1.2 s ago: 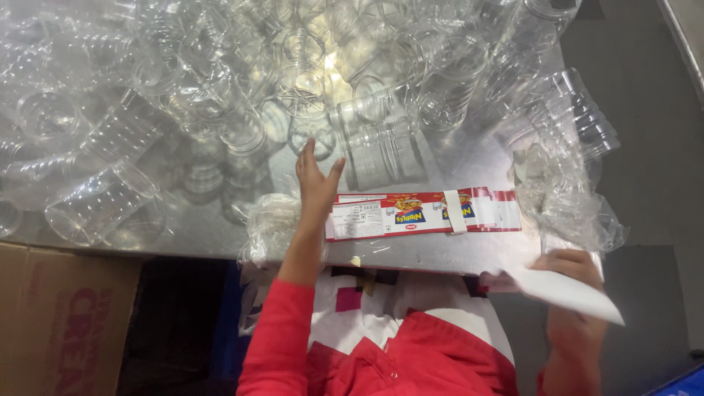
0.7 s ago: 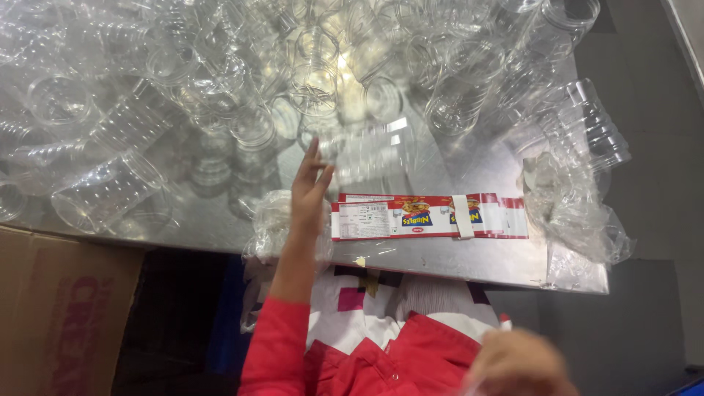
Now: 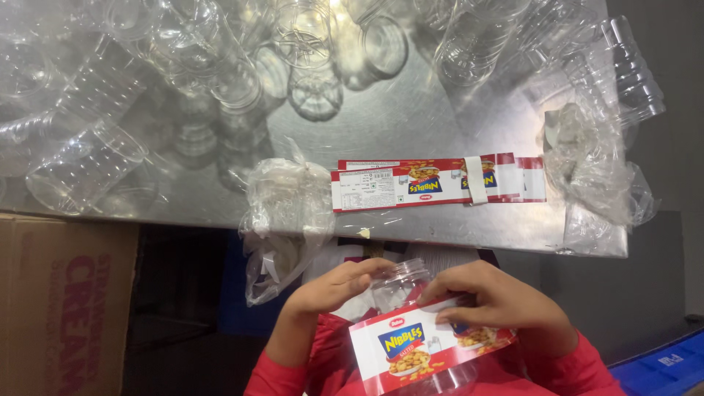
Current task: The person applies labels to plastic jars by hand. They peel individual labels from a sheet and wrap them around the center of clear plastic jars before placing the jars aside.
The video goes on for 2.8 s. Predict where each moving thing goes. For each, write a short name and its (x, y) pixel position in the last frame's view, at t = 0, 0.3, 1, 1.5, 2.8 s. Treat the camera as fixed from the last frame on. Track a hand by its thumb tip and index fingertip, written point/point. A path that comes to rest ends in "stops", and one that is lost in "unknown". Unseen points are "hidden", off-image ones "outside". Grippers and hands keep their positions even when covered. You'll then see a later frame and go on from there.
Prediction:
clear plastic jar: (420, 328) (426, 332) (415, 290) (395, 204) (364, 228)
red and white Nibbles label: (431, 341) (432, 323) (395, 268) (387, 211) (366, 224)
left hand: (368, 281)/(392, 270) (368, 337)/(396, 277) (366, 293)/(374, 249) (385, 236)/(360, 229) (381, 275)/(361, 271)
right hand: (441, 320)/(428, 303) (442, 306)/(432, 295) (450, 295)/(425, 248) (418, 267)/(421, 256) (398, 275)/(428, 212)

